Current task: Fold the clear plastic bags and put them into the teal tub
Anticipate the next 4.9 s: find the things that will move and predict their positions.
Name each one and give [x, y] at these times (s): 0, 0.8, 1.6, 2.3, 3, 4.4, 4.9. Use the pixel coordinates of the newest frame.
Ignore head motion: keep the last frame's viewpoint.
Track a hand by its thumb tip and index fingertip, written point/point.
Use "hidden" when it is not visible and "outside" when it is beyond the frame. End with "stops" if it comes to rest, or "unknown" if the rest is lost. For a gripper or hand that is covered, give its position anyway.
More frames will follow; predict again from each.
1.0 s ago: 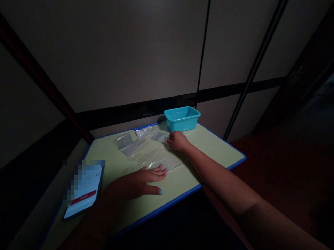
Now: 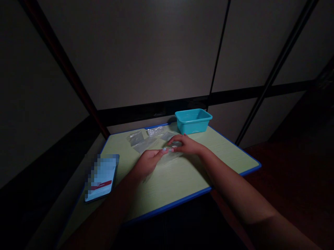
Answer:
large clear plastic bag: [166, 155] [167, 156] [169, 160] [168, 161] [167, 161] stops
left hand: [168, 150]/[170, 155] [163, 161]/[166, 161] [158, 166]/[163, 161] [155, 159]/[158, 159] [153, 156]/[154, 158] [148, 159]/[147, 161] [147, 156]/[148, 158]
right hand: [171, 151]/[169, 147] [172, 155]/[173, 154] [178, 159]/[180, 159] [180, 150]/[181, 152] [181, 149]/[182, 149] stops

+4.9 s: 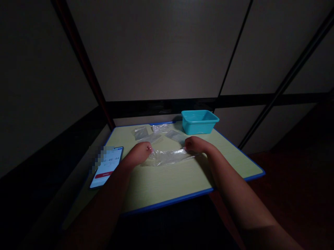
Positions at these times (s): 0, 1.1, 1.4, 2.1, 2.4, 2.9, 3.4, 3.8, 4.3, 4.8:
left hand: [151, 151]/[152, 153] [151, 150]/[150, 153] [149, 151]/[146, 152] [179, 167]/[178, 151] [178, 168]/[179, 152] [179, 174]/[181, 159] [175, 160]/[175, 144] [167, 154]/[169, 144] [169, 159]/[171, 150] [168, 160]/[171, 149]
right hand: [185, 149]/[186, 149] [186, 149]/[186, 149] [187, 149]/[186, 149] [186, 149]/[186, 148] [186, 147]/[185, 147] [190, 147]/[188, 145] [189, 139]/[191, 142] [186, 140]/[190, 140] [174, 147]/[172, 141] [174, 163]/[175, 152]

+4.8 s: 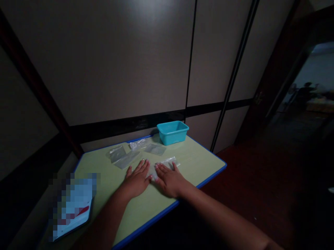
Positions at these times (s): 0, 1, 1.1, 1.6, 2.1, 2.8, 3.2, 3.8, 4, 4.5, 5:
left hand: [149, 176]/[151, 164] [156, 182]/[149, 163] [157, 182]/[150, 163] [157, 180]/[149, 162] [178, 181]/[170, 164] [179, 168]/[169, 163] [167, 175]/[157, 168] [141, 185]/[129, 177] [142, 183]/[127, 177] [153, 165]/[147, 155] [153, 169]/[148, 156]
right hand: [155, 178]/[155, 166] [153, 173]/[151, 162] [158, 171]/[157, 160] [166, 167]/[167, 156] [171, 166]/[168, 156] [171, 168]/[168, 156] [171, 165]/[169, 155] [171, 165]/[169, 156] unknown

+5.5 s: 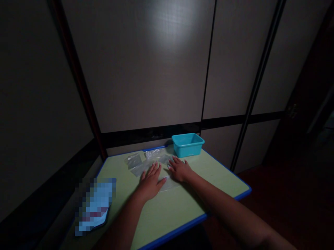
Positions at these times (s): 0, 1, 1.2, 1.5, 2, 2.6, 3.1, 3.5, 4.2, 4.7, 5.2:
left hand: [165, 179]/[161, 165] [157, 164]/[156, 156] [149, 160]/[155, 157] [133, 159]/[152, 158] [144, 157]/[145, 169] [147, 159]/[145, 173] [152, 161]/[155, 171] [168, 179]/[169, 171] [167, 188]/[164, 172] [170, 187]/[163, 172] [166, 182]/[161, 168]
right hand: [168, 168]/[168, 160] [189, 146]/[179, 146] [191, 146]/[182, 147] [192, 147]/[183, 147] [190, 146]/[185, 152] [191, 146]/[191, 156] [191, 145]/[189, 156] [183, 148]/[180, 157] unknown

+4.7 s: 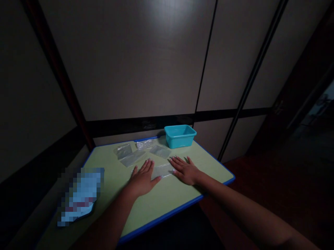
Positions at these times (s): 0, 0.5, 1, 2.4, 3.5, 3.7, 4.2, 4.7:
right hand: [173, 171]/[170, 160] [171, 170]/[167, 158] [171, 150]/[173, 151] [161, 172]/[155, 161] [172, 153]/[173, 152] [176, 153]/[178, 153] [173, 165]/[177, 162] [174, 163]/[178, 164]

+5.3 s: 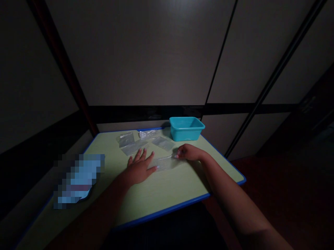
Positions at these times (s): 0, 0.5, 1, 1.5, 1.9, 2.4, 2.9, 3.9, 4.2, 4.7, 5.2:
large clear plastic bag: [161, 164] [161, 164] [163, 164] [163, 160] [162, 155] [154, 153] [152, 159] [164, 161] [162, 162] [160, 164] [159, 165]
left hand: [157, 167]/[153, 153] [164, 169]/[157, 155] [170, 171]/[157, 156] [172, 173]/[157, 155] [172, 173]/[157, 155] [172, 173]/[157, 160] [172, 173]/[157, 161] [171, 172]/[156, 156] [168, 171]/[158, 155] [150, 160]/[155, 159] [152, 164]/[155, 162]
right hand: [176, 159]/[180, 159] [175, 157]/[174, 151] [175, 154]/[176, 150] [174, 147]/[177, 142] [162, 142]/[165, 135] [141, 147]/[137, 141] [130, 154]/[131, 151] [168, 155]/[160, 152] [167, 156]/[161, 155] [167, 159]/[163, 159] [167, 159]/[163, 160]

